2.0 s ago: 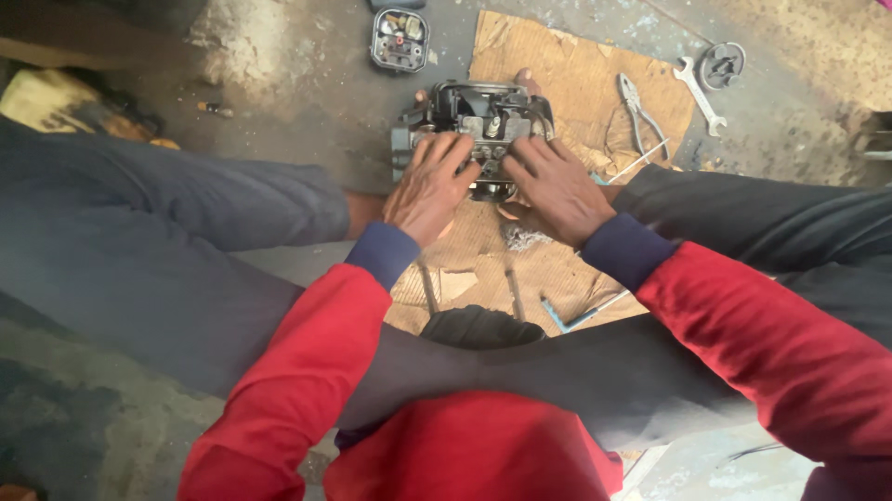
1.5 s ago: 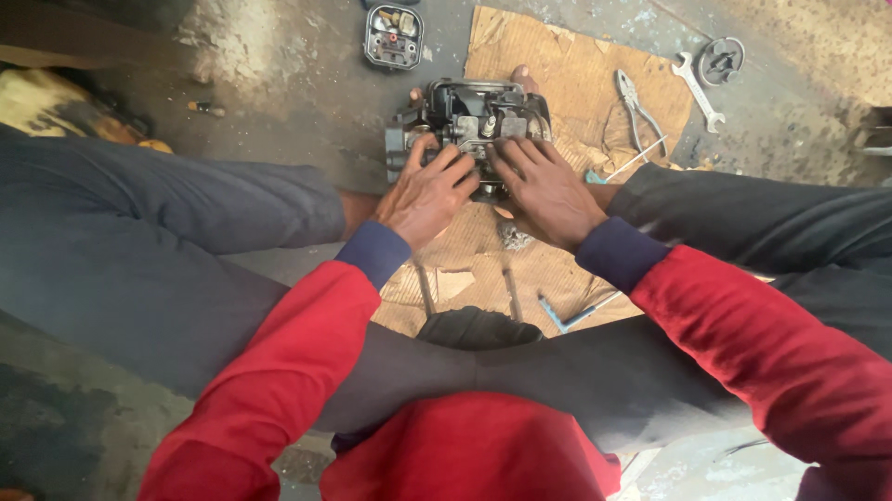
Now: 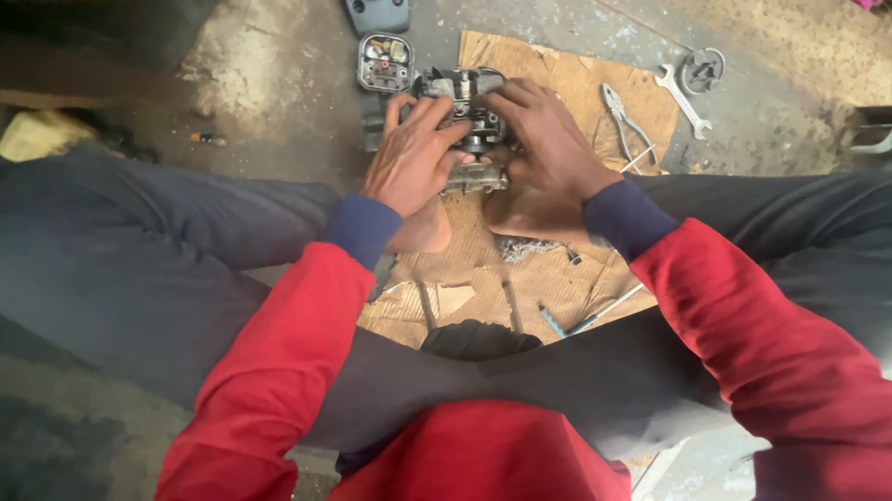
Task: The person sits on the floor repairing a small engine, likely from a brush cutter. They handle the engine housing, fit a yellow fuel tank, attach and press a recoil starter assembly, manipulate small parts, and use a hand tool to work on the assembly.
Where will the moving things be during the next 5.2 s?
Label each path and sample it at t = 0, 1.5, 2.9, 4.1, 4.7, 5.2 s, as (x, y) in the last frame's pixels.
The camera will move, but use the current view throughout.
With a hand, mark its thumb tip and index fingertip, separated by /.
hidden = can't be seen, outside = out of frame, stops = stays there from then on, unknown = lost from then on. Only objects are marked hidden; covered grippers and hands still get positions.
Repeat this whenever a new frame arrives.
small grey engine: (460, 128) (511, 106) (492, 110) stops
left hand: (460, 160)/(465, 127) (489, 39)/(469, 42) (444, 75)/(437, 97) stops
right hand: (492, 160)/(471, 98) (584, 91)/(561, 133) (558, 84)/(558, 94) (561, 82)/(561, 96) (558, 82)/(560, 96) (574, 74)/(562, 85)

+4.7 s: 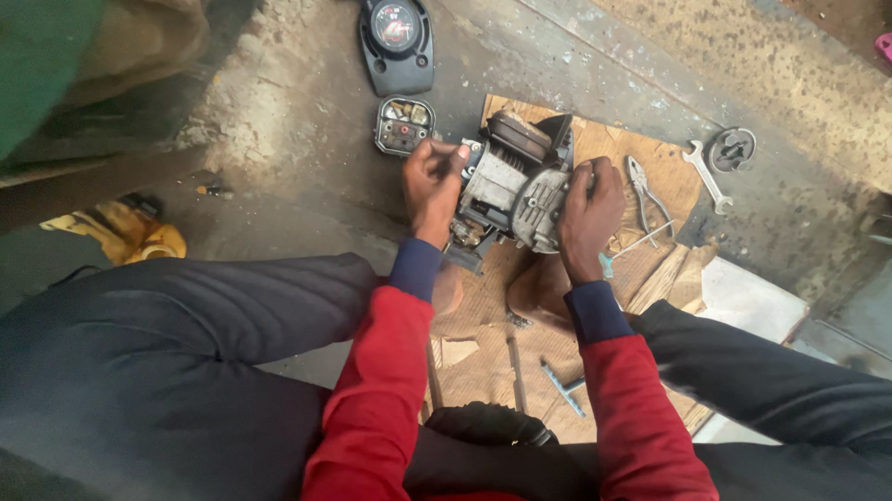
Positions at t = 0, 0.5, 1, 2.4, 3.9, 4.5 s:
small grey engine: (511, 188) (518, 187) (509, 189) (438, 165) (508, 187) (513, 191)
left hand: (464, 149)/(455, 157) (467, 147)/(460, 161) (448, 150)/(441, 159) (386, 118)/(373, 124) (452, 137)/(446, 141) (470, 135)/(465, 144)
right hand: (585, 165)/(585, 176) (602, 159)/(588, 163) (675, 114)/(664, 95) (593, 350)/(608, 356) (847, 232)/(837, 214) (501, 171)/(487, 162)

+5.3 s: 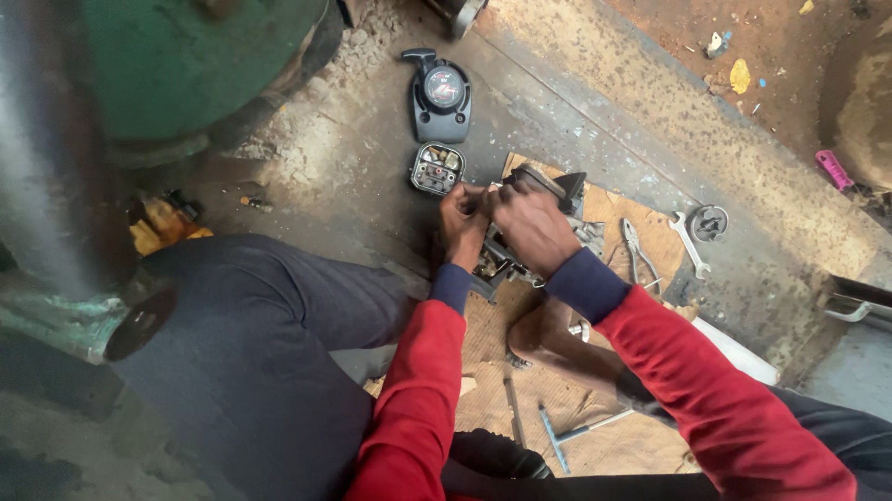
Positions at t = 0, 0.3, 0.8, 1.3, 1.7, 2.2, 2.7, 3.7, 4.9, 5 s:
metal pliers: (637, 253) (637, 253) (637, 253) (639, 226) (622, 212) (520, 239) (554, 227) (547, 225) (546, 233) (522, 221)
right hand: (500, 222)/(495, 201) (508, 217)/(498, 193) (661, 171)/(673, 167) (619, 223)/(641, 209) (602, 243)/(622, 199) (510, 276)/(538, 253) (532, 265)/(553, 238) (516, 249)/(543, 234) (509, 246)/(541, 236) (504, 257)/(531, 241)

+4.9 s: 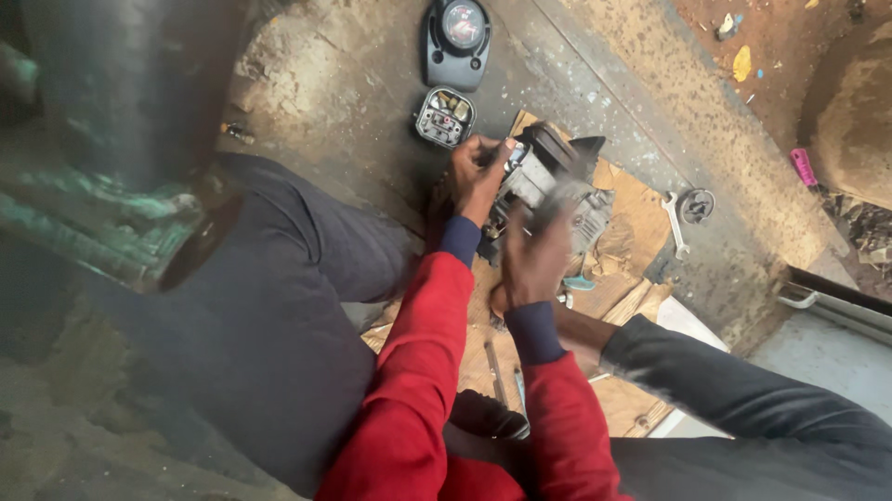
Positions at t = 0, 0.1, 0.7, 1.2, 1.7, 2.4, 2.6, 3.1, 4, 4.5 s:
metal pliers: (557, 198) (532, 183) (610, 188) (567, 187) (558, 191) (582, 189) (533, 181) (513, 187) (533, 200) (522, 201)
right hand: (515, 209)/(550, 201) (507, 219)/(538, 206) (556, 202)/(580, 213) (534, 221)/(562, 210) (512, 218)/(540, 218) (547, 191)/(568, 193) (516, 203)/(542, 195) (500, 221)/(526, 217) (512, 213)/(500, 215) (519, 216)/(503, 214)

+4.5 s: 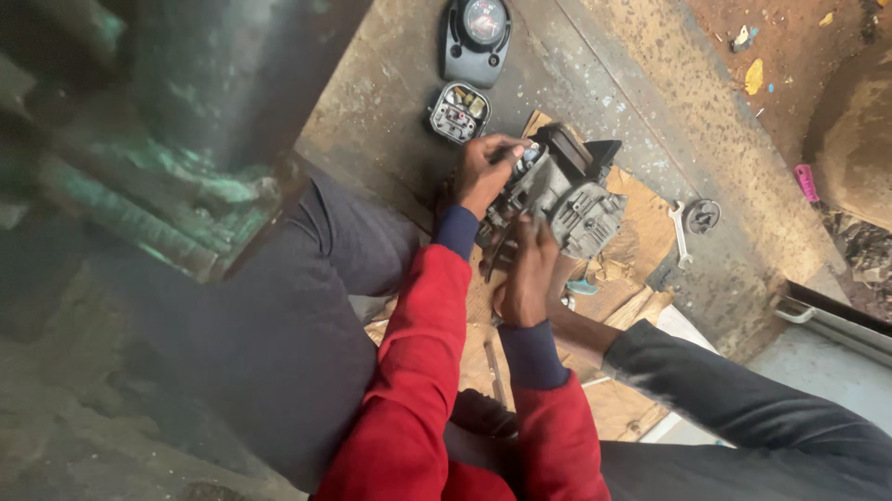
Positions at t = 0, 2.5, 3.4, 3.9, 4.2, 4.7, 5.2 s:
small grey engine: (557, 195) (589, 175) (603, 149) stops
metal pliers: (534, 202) hidden (563, 370) stops
left hand: (524, 146)/(532, 138) (590, 111)/(597, 79) (605, 49)/(601, 31) (586, 34)/(583, 20) (447, 12)/outside (411, 91)/(412, 73) outside

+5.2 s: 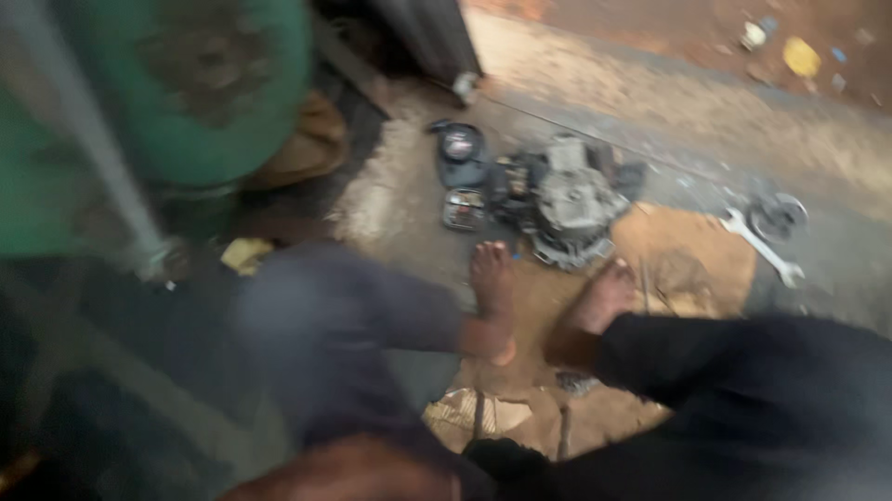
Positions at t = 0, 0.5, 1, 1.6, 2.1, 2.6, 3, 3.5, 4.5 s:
yellow fuel tank: (247, 255) (285, 294) (317, 332) outside (574, 261) (559, 250) (558, 245) (564, 246) (556, 239)
left hand: outside (321, 295)/(304, 268) (320, 392)/(298, 356) outside/(286, 415) (546, 254)/(532, 224) (543, 248)/(520, 227) (545, 239)/(524, 226) (552, 248)/(526, 232) (469, 154)/(438, 158)
right hand: (623, 362)/(637, 344) (584, 355)/(612, 323) (595, 355)/(642, 309) outside (663, 200)/(665, 199) (649, 204)/(637, 210) (651, 199)/(640, 208) (661, 205)/(647, 220) (693, 173)/(689, 182)

